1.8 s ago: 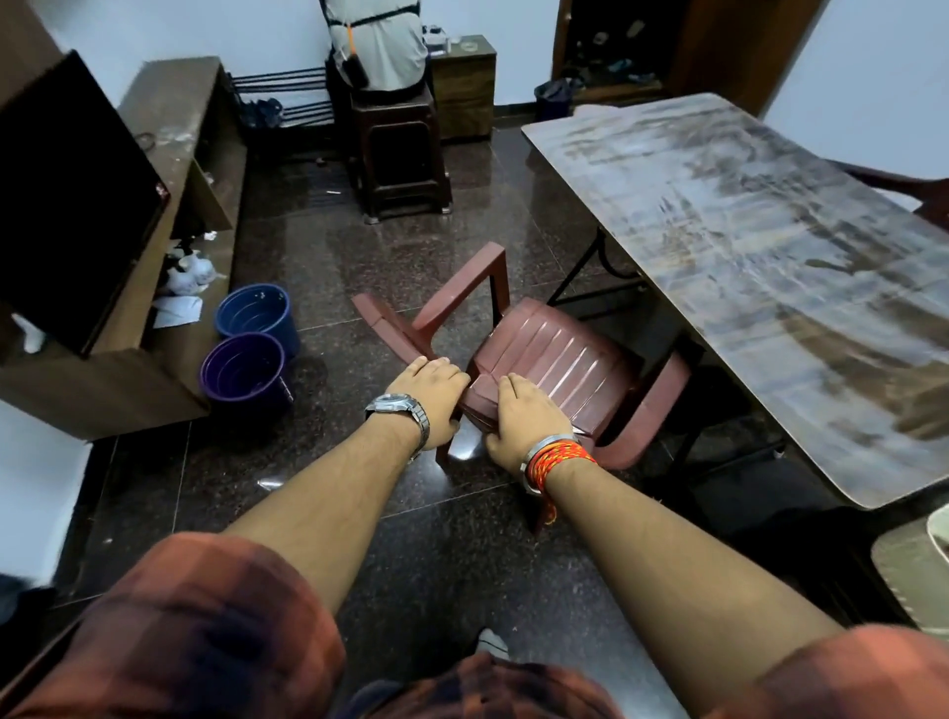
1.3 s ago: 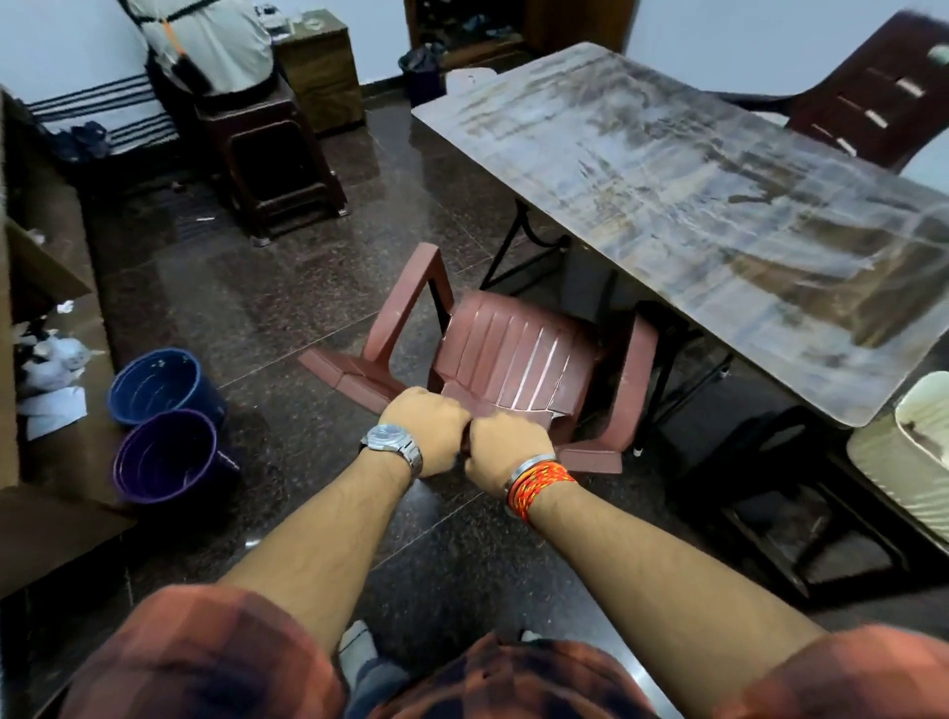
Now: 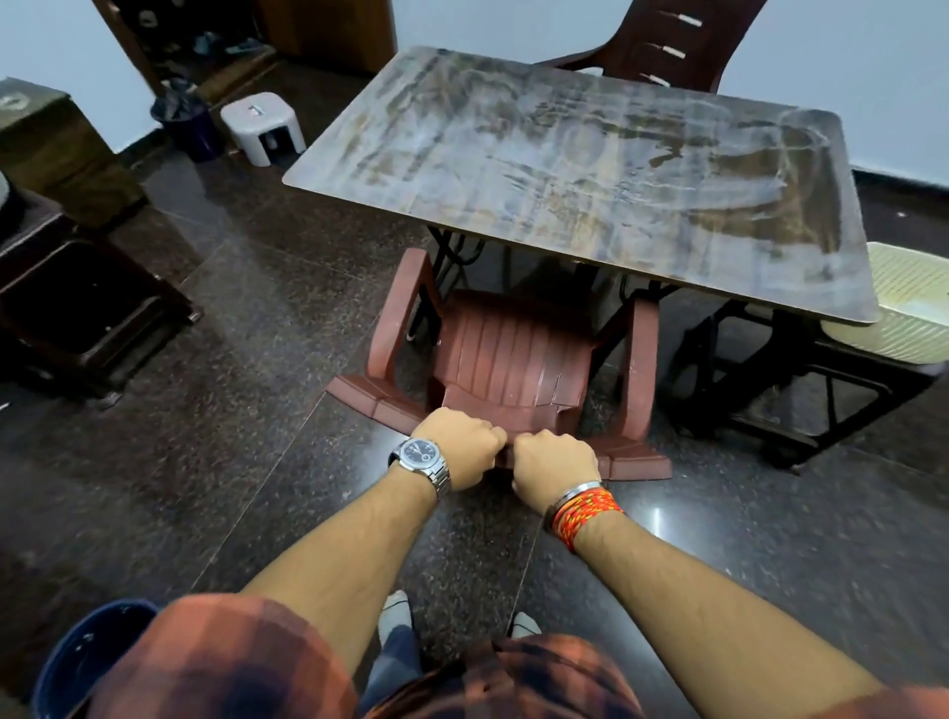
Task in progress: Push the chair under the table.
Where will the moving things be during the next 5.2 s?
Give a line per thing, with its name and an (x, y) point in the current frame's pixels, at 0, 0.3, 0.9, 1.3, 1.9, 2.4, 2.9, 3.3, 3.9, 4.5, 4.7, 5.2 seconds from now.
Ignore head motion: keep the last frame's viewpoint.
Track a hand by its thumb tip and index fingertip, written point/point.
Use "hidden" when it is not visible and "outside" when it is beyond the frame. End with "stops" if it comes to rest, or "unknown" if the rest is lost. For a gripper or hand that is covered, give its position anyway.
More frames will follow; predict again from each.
maroon plastic armchair: (504, 385) (485, 366) (486, 336) (496, 317) (494, 318) (505, 314) outside stops
left hand: (490, 448)/(488, 436) (473, 428)/(482, 416) (452, 375)/(461, 374) (465, 338)/(470, 338) (458, 340)/(465, 340) (474, 332)/(482, 333) (443, 302)/(435, 287) (286, 177)/(277, 149) (251, 93)/(252, 71) (307, 30)/(315, 14) (325, 7)/outside outside
right hand: (520, 455)/(523, 448) (500, 444)/(512, 431) (513, 405)/(520, 390) (519, 371)/(529, 363) (515, 371)/(524, 364) (531, 363)/(541, 356) (460, 286)/(471, 290) (332, 183)/(356, 151) (276, 102)/(299, 78) (332, 43)/(358, 36) (340, 18)/(366, 12) outside

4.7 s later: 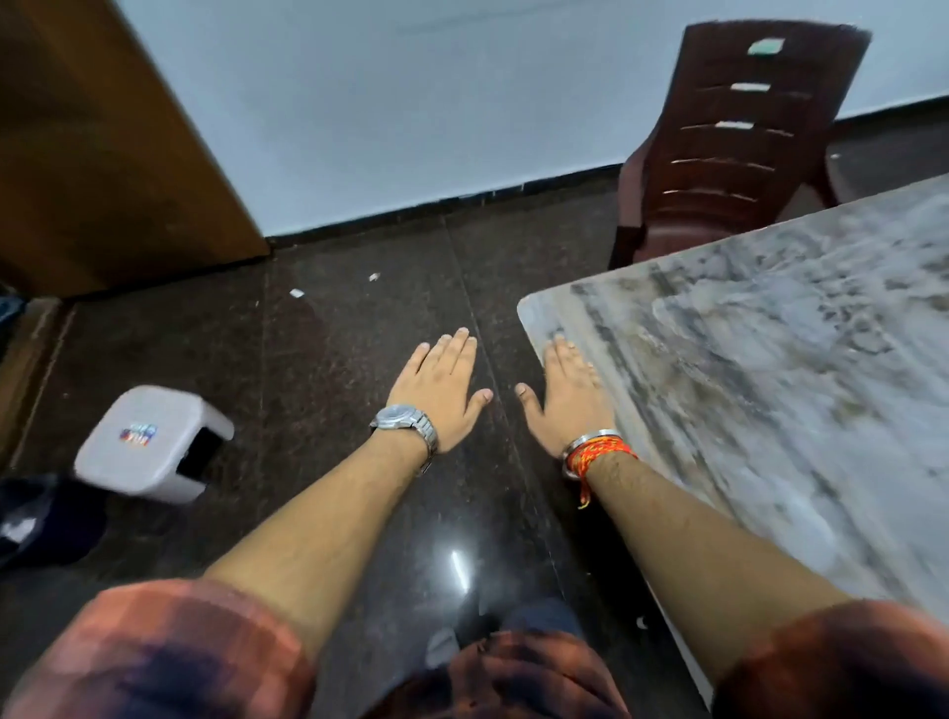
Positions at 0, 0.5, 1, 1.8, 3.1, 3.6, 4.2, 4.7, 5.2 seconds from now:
maroon plastic armchair with sticker: (734, 156) (734, 156) (734, 156) (734, 156) (718, 163) (705, 174) (696, 190) (700, 197) (710, 200)
left hand: (486, 381)/(467, 331) (504, 196)/(504, 158) (543, 73)/(573, 39) (681, 16)/outside (756, 54)/(765, 63) (708, 69)/(722, 70) (706, 81)/(711, 90) (706, 84)/(709, 93) (723, 87)/(726, 96)
right hand: (523, 382)/(552, 339) (523, 198)/(558, 171) (574, 88)/(615, 70) (683, 8)/(725, 12) (726, 43)/(752, 48) (678, 55)/(689, 72) (683, 75)/(683, 84) (673, 91)/(676, 92) (685, 95)/(688, 91)

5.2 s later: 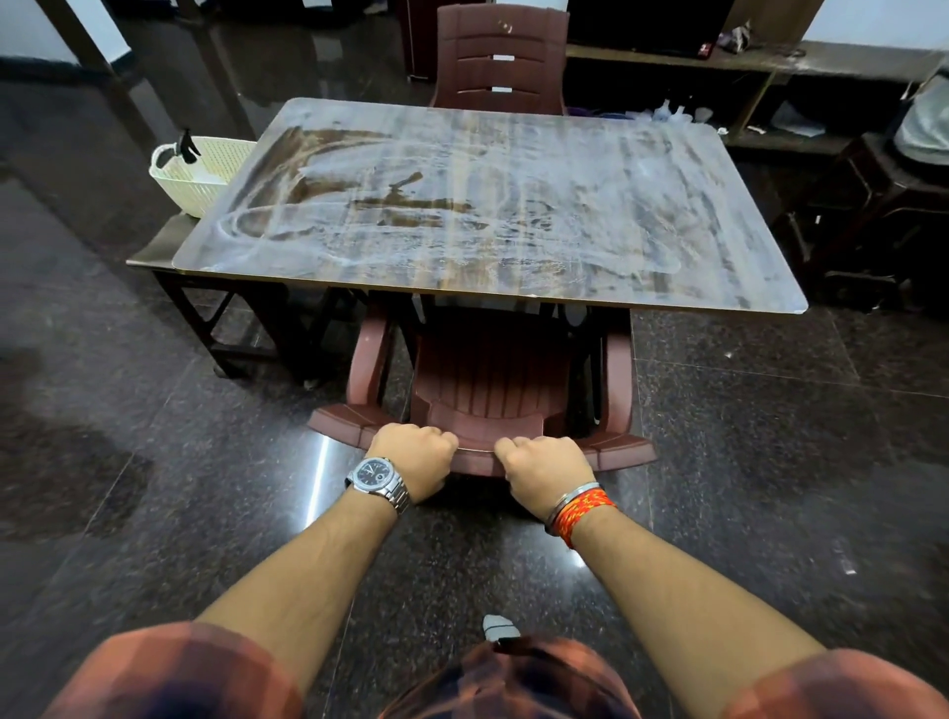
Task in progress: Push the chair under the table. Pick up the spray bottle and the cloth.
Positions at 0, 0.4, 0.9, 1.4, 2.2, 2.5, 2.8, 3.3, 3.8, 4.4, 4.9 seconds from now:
left hand: (440, 454)/(440, 444) (445, 456)/(444, 445) (425, 447)/(424, 434) (434, 460)/(431, 440) (227, 327)/(207, 304) (131, 273)/(112, 244) (105, 233)/(93, 210) (106, 178)/(95, 162) (144, 156)/(140, 146) (178, 167)/(179, 146) (206, 164)/(204, 157)
right hand: (514, 466)/(515, 460) (526, 475)/(527, 466) (510, 470)/(507, 457) (470, 472)/(489, 448) (280, 326)/(296, 284) (170, 269)/(193, 227) (135, 225)/(152, 189) (132, 167)/(152, 145) (167, 153)/(190, 141) (204, 176)/(203, 181) (201, 201)/(234, 204)

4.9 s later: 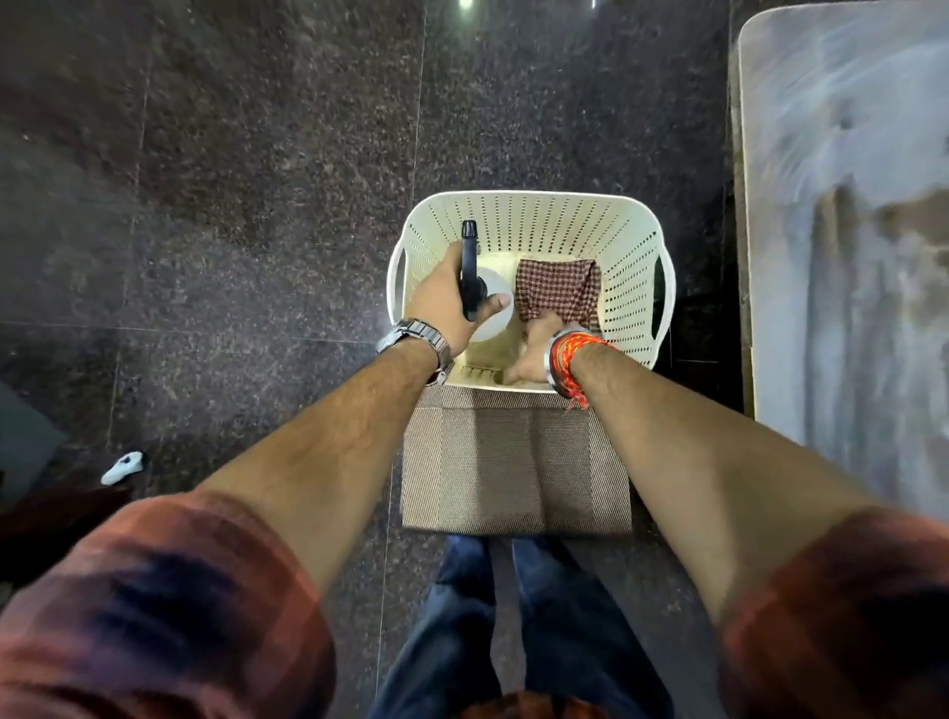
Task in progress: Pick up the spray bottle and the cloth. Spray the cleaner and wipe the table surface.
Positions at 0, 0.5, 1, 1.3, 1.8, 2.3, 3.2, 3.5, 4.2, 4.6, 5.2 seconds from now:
white spray bottle with black nozzle: (480, 299) (517, 328) (810, 607) outside outside outside outside outside outside outside outside
red and white checkered cloth: (559, 293) (613, 277) outside outside outside outside outside (882, 203) outside outside outside
left hand: (506, 296)/(477, 258) (569, 248)/(536, 250) outside/(906, 506) outside outside outside outside outside/(941, 354) outside outside outside
right hand: (503, 380)/(535, 335) (601, 301)/(634, 263) outside outside outside outside outside (859, 249)/(837, 183) outside outside outside

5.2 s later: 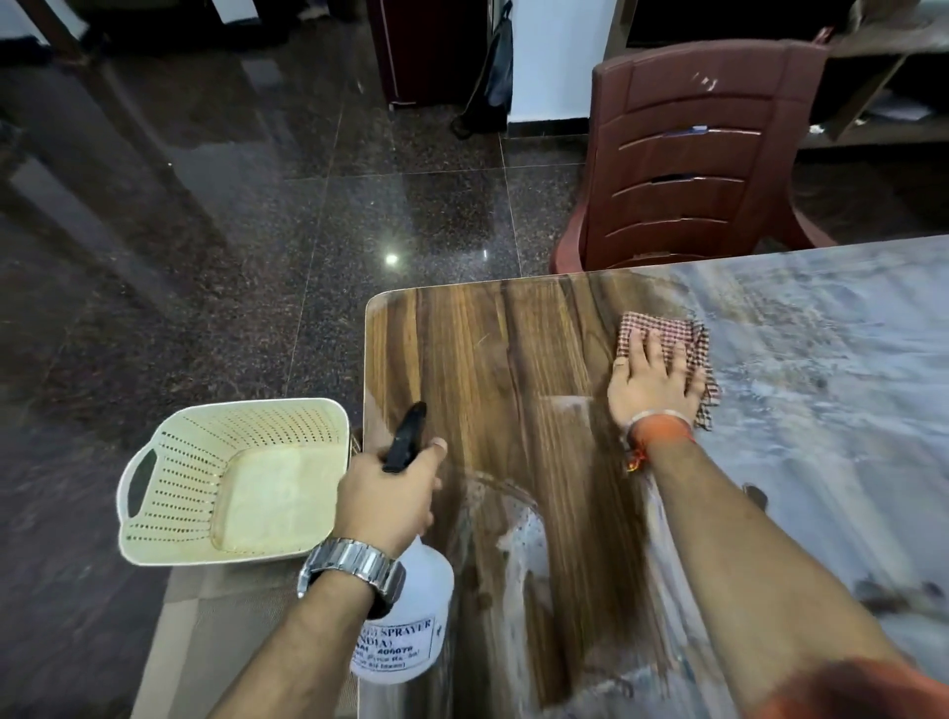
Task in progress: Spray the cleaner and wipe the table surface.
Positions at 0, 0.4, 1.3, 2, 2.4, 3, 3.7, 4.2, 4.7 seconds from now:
white spray bottle with black nozzle: (400, 581) outside outside outside outside outside outside outside outside
red and white checkered cloth: (667, 362) (494, 501) (779, 710) outside outside (414, 556) (465, 536) outside outside
left hand: (438, 434)/(436, 470) (444, 574)/(426, 629) outside outside outside outside (390, 675)/(383, 698) outside outside
right hand: (621, 364)/(635, 334) (471, 564)/(448, 513) outside/(721, 647) outside outside (372, 613)/(366, 552) (424, 596)/(418, 538) outside outside

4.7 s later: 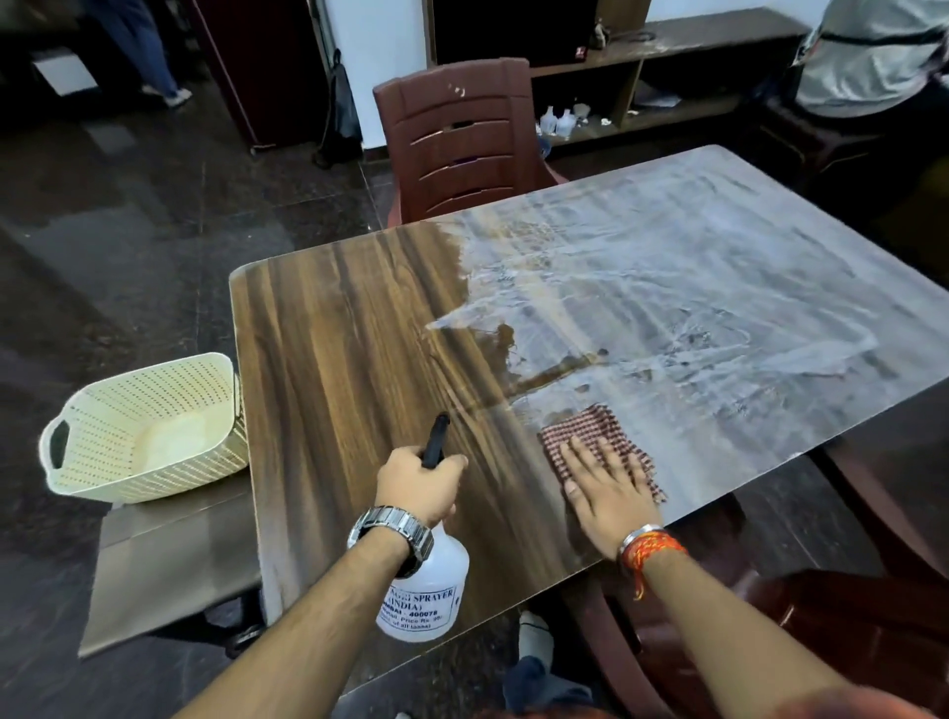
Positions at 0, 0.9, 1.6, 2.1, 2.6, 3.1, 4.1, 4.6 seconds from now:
white spray bottle with black nozzle: (423, 560) (486, 471) (434, 394) (437, 344) (426, 322) (433, 317) (473, 467) (453, 621)
red and white checkered cloth: (599, 454) (667, 355) (514, 295) (532, 254) (511, 213) (484, 224) (550, 411) (652, 468)
left hand: (457, 454)/(450, 480) (511, 390)/(506, 409) (449, 324)/(448, 340) (454, 280)/(453, 296) (430, 263)/(431, 277) (438, 261)/(439, 275) (476, 378)/(468, 405) (469, 498)/(456, 526)
right hand: (571, 479)/(567, 441) (632, 365)/(637, 341) (487, 318)/(485, 291) (505, 268)/(510, 246) (490, 225)/(489, 208) (466, 244)/(459, 225) (533, 464)/(514, 427) (612, 493)/(614, 463)

